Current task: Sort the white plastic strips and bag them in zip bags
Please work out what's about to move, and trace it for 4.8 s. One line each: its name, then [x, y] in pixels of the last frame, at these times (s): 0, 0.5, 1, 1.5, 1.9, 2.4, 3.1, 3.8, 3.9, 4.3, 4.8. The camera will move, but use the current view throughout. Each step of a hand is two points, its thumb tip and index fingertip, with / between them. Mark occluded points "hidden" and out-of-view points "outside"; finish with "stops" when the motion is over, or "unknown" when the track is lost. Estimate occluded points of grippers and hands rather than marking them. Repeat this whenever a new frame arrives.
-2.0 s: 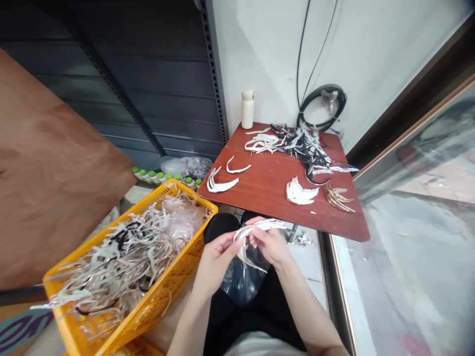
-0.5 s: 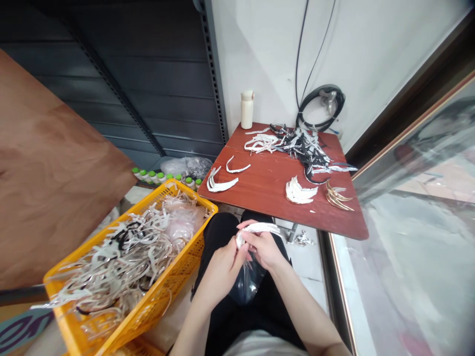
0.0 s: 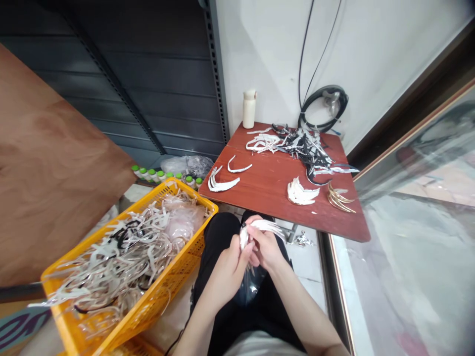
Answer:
bundle of white plastic strips: [251, 227] [248, 235] [248, 232] [249, 235] [258, 241] [254, 246] [254, 246] [254, 236] [254, 235] [256, 235] [256, 243]
left hand: [250, 246]/[251, 251] [239, 239]/[245, 258] [236, 238]/[244, 253] [248, 247]/[249, 246] [240, 244]/[241, 257] [243, 255]/[242, 264] [251, 251]/[250, 254] [247, 239]/[247, 248] [246, 238]/[248, 245] [247, 236]/[248, 242] [250, 242]/[251, 248]
right hand: [248, 226]/[247, 223] [248, 233]/[242, 231] [242, 237]/[238, 236] [242, 236]/[241, 231] [244, 244]/[245, 235] [256, 236]/[244, 237] [253, 251]/[246, 243] [253, 238]/[250, 236] [255, 235]/[251, 234] [261, 230]/[254, 229] [254, 241]/[241, 236]

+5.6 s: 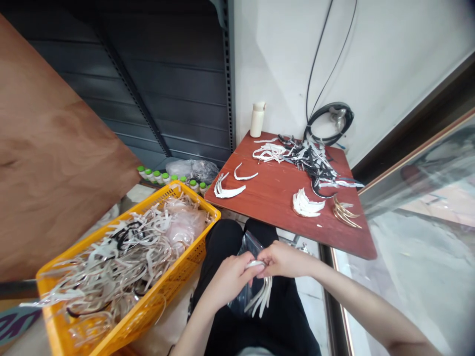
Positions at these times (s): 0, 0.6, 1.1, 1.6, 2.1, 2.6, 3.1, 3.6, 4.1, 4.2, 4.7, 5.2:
bundle of white plastic strips: [261, 271] [306, 235] [288, 240] [304, 252] [304, 260] [297, 264] [288, 269] [290, 256] [281, 252] [276, 253] [272, 256] [270, 257]
clear zip bag: [247, 277] [251, 279] [254, 284] [256, 271] [260, 274] [255, 265] [253, 255] [258, 260] [253, 263] [253, 265] [250, 269] [247, 269]
left hand: [261, 266]/[255, 276] [257, 234]/[250, 251] [260, 247]/[263, 250] [268, 251]/[271, 254] [276, 257]/[276, 259] [270, 252]/[271, 256] [267, 248]/[266, 254] [272, 258]/[272, 263] [270, 253]/[271, 259] [268, 251]/[268, 255] [268, 258]/[260, 256] [266, 256]/[261, 258]
right hand: [260, 277]/[266, 276] [306, 236]/[299, 233] [288, 237]/[284, 232] [304, 259]/[305, 252] [304, 259]/[300, 255] [297, 271]/[297, 265] [293, 278]/[292, 270] [290, 267]/[290, 262] [280, 265]/[277, 257] [276, 265]/[273, 257] [271, 269]/[269, 266] [271, 268]/[270, 268]

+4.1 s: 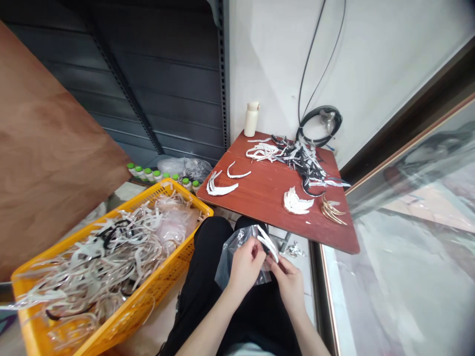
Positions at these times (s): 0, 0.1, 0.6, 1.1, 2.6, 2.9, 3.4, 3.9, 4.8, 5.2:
bundle of white plastic strips: [270, 248] [266, 249] [262, 253] [260, 253] [255, 249] [254, 249] [257, 258] [225, 266] [191, 269] [183, 272]
clear zip bag: [242, 257] [243, 260] [240, 265] [237, 265] [229, 245] [228, 245] [246, 232] [218, 245] [186, 271] [180, 274]
left hand: [260, 249]/[261, 254] [258, 247]/[258, 251] [259, 254]/[251, 253] [256, 252]/[252, 255] [246, 239]/[248, 248] [251, 246]/[251, 252] [258, 266]/[252, 282] [224, 292]/[231, 295] [184, 275]/[189, 267] [177, 273]/[180, 263]
right hand: [269, 260]/[266, 253] [265, 260]/[263, 253] [261, 265]/[259, 262] [260, 264]/[260, 264] [256, 262]/[258, 267] [255, 259]/[256, 263] [261, 258]/[256, 264] [231, 264]/[230, 277] [185, 291]/[190, 271] [207, 248]/[211, 254]

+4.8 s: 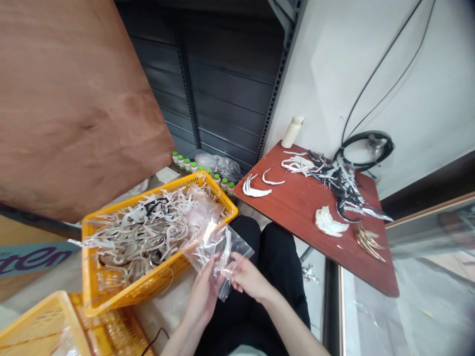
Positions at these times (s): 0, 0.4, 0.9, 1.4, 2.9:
bundle of white plastic strips: [223, 255] [215, 255] [203, 224] [195, 263] [201, 252]
clear zip bag: [219, 255] [212, 256] [201, 220] [189, 262] [197, 253]
left hand: [217, 258]/[220, 253] [209, 255]/[212, 247] [218, 265]/[223, 276] [177, 239]/[185, 238] [192, 247]/[194, 245]
right hand: [220, 272]/[221, 257] [240, 240]/[241, 247] [206, 222]/[206, 223] [190, 234]/[191, 236] [210, 240]/[210, 242]

